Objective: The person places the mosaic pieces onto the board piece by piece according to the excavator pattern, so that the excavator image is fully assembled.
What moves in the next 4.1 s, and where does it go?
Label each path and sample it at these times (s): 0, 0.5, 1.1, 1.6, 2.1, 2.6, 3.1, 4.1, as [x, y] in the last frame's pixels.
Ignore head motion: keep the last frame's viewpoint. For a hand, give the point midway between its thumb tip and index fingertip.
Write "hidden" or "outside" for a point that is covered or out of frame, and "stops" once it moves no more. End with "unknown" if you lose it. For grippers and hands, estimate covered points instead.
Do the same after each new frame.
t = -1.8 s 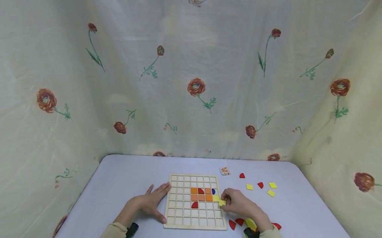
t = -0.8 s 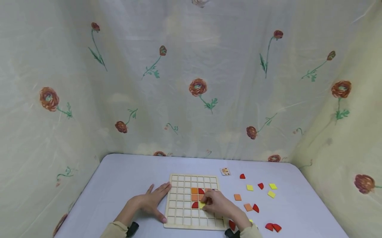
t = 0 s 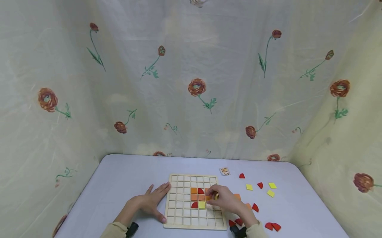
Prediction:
yellow square tile: [249, 187] [249, 187] [249, 188] [240, 189] [216, 201] [210, 205] stops
right hand: [210, 194] [245, 180] [249, 184] [239, 186] [216, 197] [212, 199] [212, 198] [253, 202]

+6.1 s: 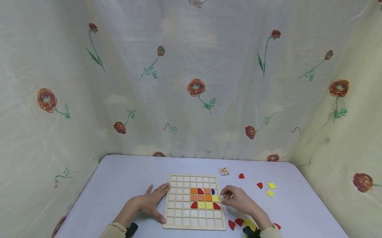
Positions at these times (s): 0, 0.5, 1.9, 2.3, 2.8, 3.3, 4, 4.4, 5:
red quarter-circle tile: [260, 185] [260, 185] [252, 188] [226, 200] [217, 212] stops
right hand: [223, 193] [254, 180] [249, 186] [225, 196] [216, 206] [219, 207] [217, 210] [217, 207] [221, 206]

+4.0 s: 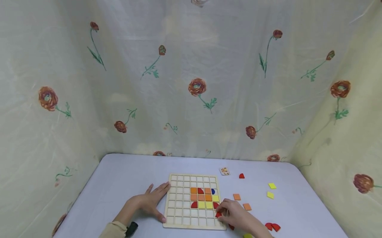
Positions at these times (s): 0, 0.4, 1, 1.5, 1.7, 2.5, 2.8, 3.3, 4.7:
yellow square tile: [270, 195] [270, 195] [270, 195] [270, 195] [270, 195] [270, 195] [270, 194] [240, 196] [210, 212]
right hand: [217, 209] [217, 207] [221, 206] [220, 207] [227, 201] [270, 190] [270, 191] [240, 193] [235, 184]

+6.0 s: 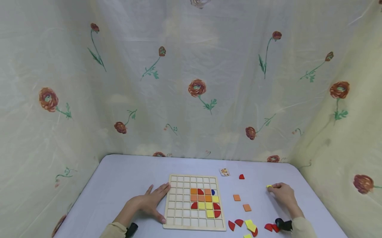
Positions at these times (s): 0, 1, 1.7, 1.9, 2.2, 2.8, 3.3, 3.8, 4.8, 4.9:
yellow square tile: [270, 186] [205, 212] [202, 213] stops
red quarter-circle tile: [241, 177] [241, 177] [241, 177] [241, 177] [241, 177] [242, 176] [242, 178] [228, 186] [194, 213] [194, 213]
right hand: [269, 184] [206, 207] [206, 205] [213, 196] [233, 178] [243, 174] [243, 177] [229, 183] [197, 209] [197, 208]

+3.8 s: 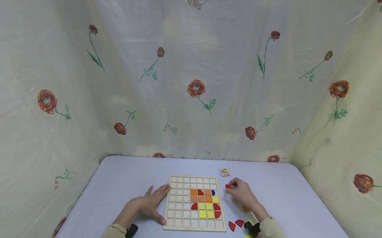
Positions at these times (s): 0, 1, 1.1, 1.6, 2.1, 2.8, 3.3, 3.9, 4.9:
red quarter-circle tile: [228, 186] [195, 214] stops
red quarter-circle tile: [232, 226] hidden hidden hidden hidden [231, 223] [230, 216] [229, 217] [196, 186]
right hand: [229, 184] [197, 209] [197, 208] [197, 208] [207, 206] [231, 218] [230, 211] [230, 211] [200, 182]

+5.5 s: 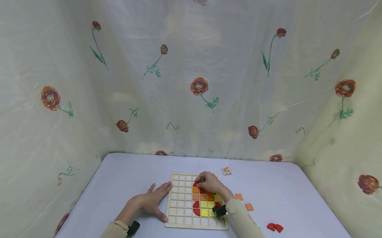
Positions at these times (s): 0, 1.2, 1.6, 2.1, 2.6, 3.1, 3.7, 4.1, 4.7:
yellow square tile: [254, 227] [254, 227] [254, 227] [254, 227] [254, 227] [254, 229] [253, 222] [250, 220] [245, 212]
right hand: [200, 179] [198, 208] [198, 207] [206, 206] [240, 205] [250, 224] [252, 215] [250, 216] [245, 207]

